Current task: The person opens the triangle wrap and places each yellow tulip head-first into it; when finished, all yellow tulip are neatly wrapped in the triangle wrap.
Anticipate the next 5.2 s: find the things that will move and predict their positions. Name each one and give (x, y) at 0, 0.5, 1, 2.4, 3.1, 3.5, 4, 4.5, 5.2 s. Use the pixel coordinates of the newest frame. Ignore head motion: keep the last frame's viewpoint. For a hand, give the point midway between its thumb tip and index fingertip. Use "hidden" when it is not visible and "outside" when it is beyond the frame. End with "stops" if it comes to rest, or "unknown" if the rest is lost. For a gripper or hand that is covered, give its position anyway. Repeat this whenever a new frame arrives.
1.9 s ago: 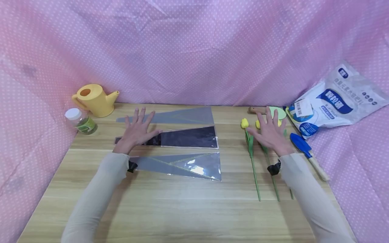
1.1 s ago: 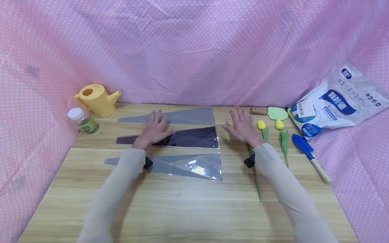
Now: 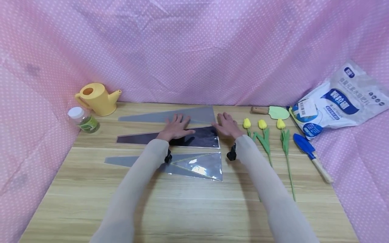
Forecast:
right hand: (215, 118) (215, 118) (215, 117) (212, 107) (211, 106) (208, 105) (210, 105) (209, 107) (203, 109)

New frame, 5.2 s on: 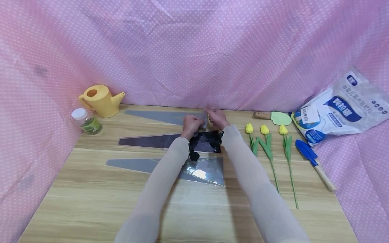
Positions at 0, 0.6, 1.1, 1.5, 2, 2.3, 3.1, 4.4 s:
right hand: (205, 112) (209, 115) (211, 119) (211, 120) (212, 121) (212, 122) (217, 117) (264, 140)

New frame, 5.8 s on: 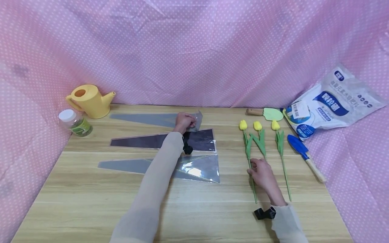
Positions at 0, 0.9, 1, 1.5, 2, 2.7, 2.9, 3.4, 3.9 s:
yellow tulip with green stem: (249, 158) (247, 153) (247, 153) (248, 148) (247, 145) (247, 142) (248, 141) (250, 138) (252, 134)
right hand: (249, 167) (247, 162) (246, 161) (246, 156) (243, 152) (242, 147) (241, 145) (242, 142) (243, 136)

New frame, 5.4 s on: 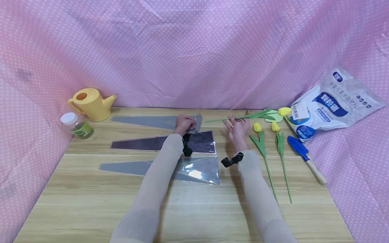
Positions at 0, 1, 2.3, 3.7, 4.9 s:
translucent gray triangle wrap: (165, 122) (166, 123) (173, 123) stops
yellow tulip with green stem: (246, 117) (238, 113) (227, 113) (217, 116) (214, 117)
left hand: (194, 122) (195, 122) (202, 116) (204, 116) (206, 117)
right hand: (234, 117) (226, 114) (217, 114) (216, 114) (214, 117)

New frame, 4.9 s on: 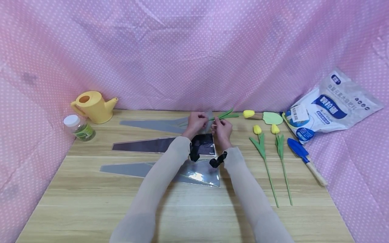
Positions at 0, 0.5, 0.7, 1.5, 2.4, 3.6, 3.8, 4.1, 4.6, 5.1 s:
yellow tulip with green stem: (214, 119) (213, 119) (211, 120) (208, 120) (199, 121) (195, 122) (195, 122) (195, 123) stops
left hand: (206, 119) (206, 118) (205, 118) (205, 118) (207, 116) (210, 116) (210, 116) (209, 113) (196, 109) (198, 123)
right hand: (214, 119) (218, 117) (226, 116) (224, 115) (215, 118) (217, 119) (217, 119) (217, 119) (219, 119) (221, 119)

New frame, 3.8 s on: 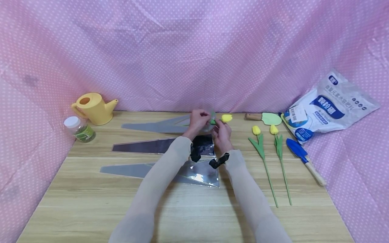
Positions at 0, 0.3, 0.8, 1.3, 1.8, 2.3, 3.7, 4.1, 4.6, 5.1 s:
yellow tulip with green stem: (194, 123) (194, 123) (196, 123) (197, 124) (198, 125) (199, 125) (193, 126) (187, 126) (182, 127) (178, 126)
left hand: (209, 116) (208, 114) (195, 110) (197, 123) stops
right hand: (216, 120) (216, 119) (218, 120) (220, 120) (221, 120) (226, 120) (228, 121) (224, 122) (220, 123) (218, 122)

